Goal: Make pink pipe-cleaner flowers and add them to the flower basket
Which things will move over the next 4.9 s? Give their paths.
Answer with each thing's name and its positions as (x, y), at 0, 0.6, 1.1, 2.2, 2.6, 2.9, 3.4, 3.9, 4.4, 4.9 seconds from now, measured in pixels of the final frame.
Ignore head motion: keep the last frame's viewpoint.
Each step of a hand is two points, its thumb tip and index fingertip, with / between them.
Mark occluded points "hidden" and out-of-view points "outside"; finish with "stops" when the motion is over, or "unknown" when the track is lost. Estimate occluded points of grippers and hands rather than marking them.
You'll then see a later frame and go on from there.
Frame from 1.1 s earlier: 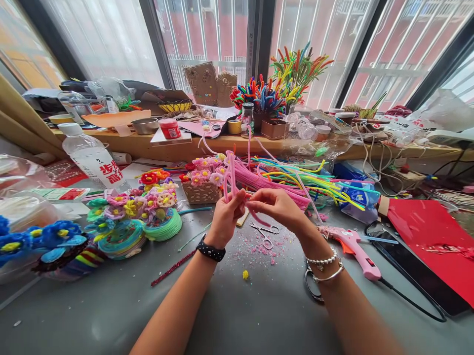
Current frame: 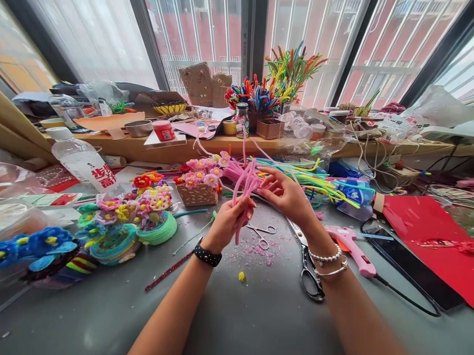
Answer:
bundle of pink pipe cleaners: (241, 176) (241, 176) (241, 176) (241, 176) (241, 176) (241, 176) (241, 176) (273, 191) (264, 185) (264, 183)
folded pink pipe cleaner: (244, 189) (246, 178) (230, 175) (262, 182) (264, 179) (267, 177) (262, 179) (258, 174) stops
left hand: (252, 198)/(255, 210) (242, 193)/(252, 200) (234, 190)/(239, 191) (260, 191)/(262, 191) (262, 190)/(262, 187) (264, 186)/(262, 185) (255, 190)/(259, 186) (250, 183)/(252, 181) stops
right hand: (260, 191)/(258, 179) (293, 177)/(290, 182) (280, 163)/(277, 151) (277, 182)/(278, 183) (285, 172)/(283, 175) (290, 170)/(287, 174) (294, 172)/(287, 179) (301, 179)/(298, 179) (270, 191)/(268, 188) (269, 193)/(269, 183)

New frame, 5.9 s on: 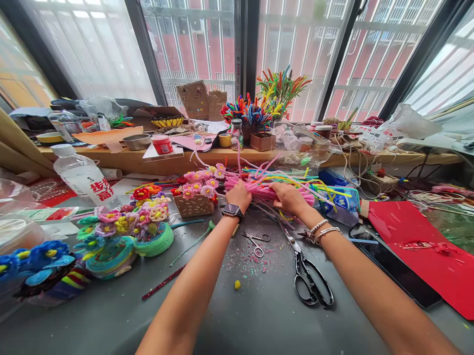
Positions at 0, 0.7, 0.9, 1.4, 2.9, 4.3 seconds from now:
bundle of pink pipe cleaners: (261, 190) (264, 190) (263, 189) (265, 192) (266, 203) (265, 204)
folded pink pipe cleaner: hidden hidden hidden (232, 173) (247, 175) (251, 175)
left hand: (247, 192)/(242, 186) (232, 191)/(229, 188) (231, 190)/(229, 187) (226, 189)/(228, 189) (243, 183)/(242, 187) (248, 182)/(244, 181)
right hand: (277, 199)/(270, 189) (288, 195)/(281, 189) (288, 195)/(279, 187) (290, 197)/(280, 193) (293, 203)/(280, 201) (292, 204)/(281, 204)

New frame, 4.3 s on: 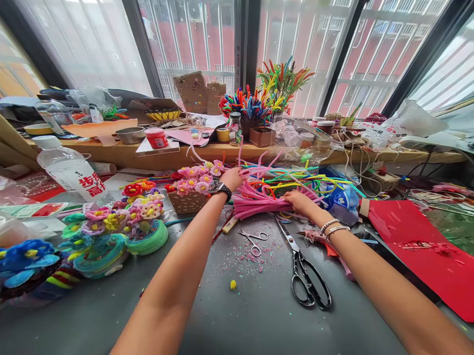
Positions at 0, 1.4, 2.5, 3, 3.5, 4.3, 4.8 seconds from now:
folded pink pipe cleaner: (249, 172) hidden hidden hidden hidden (206, 190) (222, 190)
long pink pipe cleaner: hidden hidden (330, 152) (274, 149) (200, 189) (234, 197) (284, 186)
left hand: (246, 179)/(241, 178) (247, 188)/(254, 185) (251, 200)/(257, 186) (260, 198)/(263, 190) unknown
right hand: (291, 202)/(279, 202) (288, 198)/(277, 191) (315, 162)/(307, 168) (286, 171)/(283, 182) (252, 205)/(246, 199) (285, 210)/(279, 208) (308, 187)/(293, 185)

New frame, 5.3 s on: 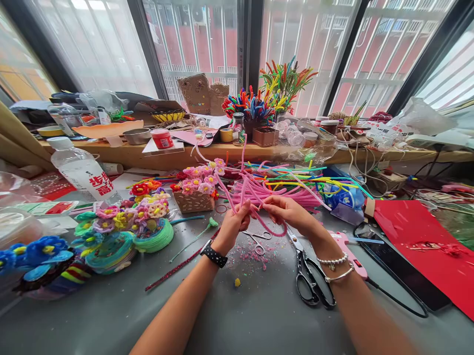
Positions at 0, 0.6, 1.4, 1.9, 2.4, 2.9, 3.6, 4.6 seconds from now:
folded pink pipe cleaner: (242, 193) (236, 193) (240, 194) (239, 200) (236, 198) (231, 196) (229, 188) (256, 237)
long pink pipe cleaner: (273, 231) (267, 244) (256, 217) (264, 219) (268, 212) (270, 207) (254, 183) (256, 243)
left hand: (252, 202)/(256, 212) (249, 200)/(254, 206) (253, 206)/(254, 211) (258, 218)/(256, 219) (256, 219)/(255, 216) (253, 213)/(250, 217) (243, 198)/(242, 200) (266, 226)/(258, 233)
right hand: (263, 206)/(264, 209) (256, 215)/(256, 223) (263, 228)/(264, 236) (273, 214)/(289, 230) (281, 201)/(285, 208) (288, 197)/(292, 202) (267, 199)/(268, 202) (259, 202)/(253, 205)

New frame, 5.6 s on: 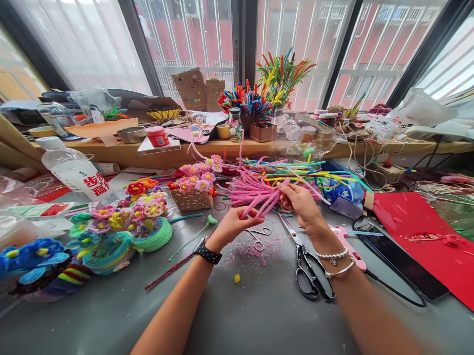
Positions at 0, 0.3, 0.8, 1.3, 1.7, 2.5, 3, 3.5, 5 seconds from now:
large black-handled scissors: (304, 257) (304, 257) (304, 257) (304, 257) (304, 257) (303, 264) (308, 270) (289, 231) (285, 244)
folded pink pipe cleaner: (252, 206) (250, 207) (254, 211) (244, 201) (237, 203) (218, 195) (210, 190) (203, 189) (234, 208)
long pink pipe cleaner: (271, 201) (270, 203) (273, 203) (267, 197) (269, 195) (253, 190) (244, 186) (243, 199) (242, 206)
left hand: (266, 222)/(262, 222) (264, 220)/(263, 228) (265, 219)/(264, 229) (254, 207)/(253, 216) (253, 206)/(255, 214) (236, 197)/(231, 206) (230, 196)/(224, 202) (223, 203)/(218, 203) (248, 205)/(247, 204)
right hand: (277, 184)/(277, 192) (279, 182)/(277, 189) (286, 180)/(284, 188) (290, 179)/(287, 186) (321, 169)/(314, 170) (307, 277)/(312, 273) (328, 283)/(330, 300) (299, 241)/(289, 241) (304, 266)/(282, 268)

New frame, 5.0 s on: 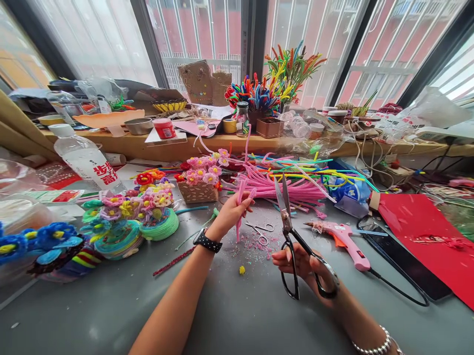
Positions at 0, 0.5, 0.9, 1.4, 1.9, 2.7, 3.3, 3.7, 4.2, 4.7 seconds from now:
large black-handled scissors: (292, 237) (285, 245) (284, 247) (284, 246) (287, 238) (289, 243) (295, 241) (294, 247) stops
folded pink pipe cleaner: (240, 201) (238, 194) (239, 194) (242, 196) (261, 212) (262, 212) (259, 217) stops
long pink pipe cleaner: (248, 199) (249, 193) (246, 191) (249, 192) (268, 210) (269, 211) (266, 218) (266, 220) (266, 219) (266, 216)
left hand: (254, 199)/(253, 198) (251, 197)/(251, 197) (248, 196)/(247, 196) (251, 198)/(248, 200) (266, 214)/(267, 217) (264, 217)/(269, 220) (254, 217)/(258, 217) (250, 220)/(256, 218) (251, 220)/(256, 219) (261, 224)/(255, 218)
right hand: (310, 259)/(287, 261) (309, 264)/(285, 274) (312, 264)/(286, 276) (308, 262)/(285, 274) (315, 259)/(283, 265) (299, 257)/(291, 267) (291, 257)/(303, 264) (296, 262)/(302, 264) (293, 263)/(301, 264) (294, 259)/(297, 254)

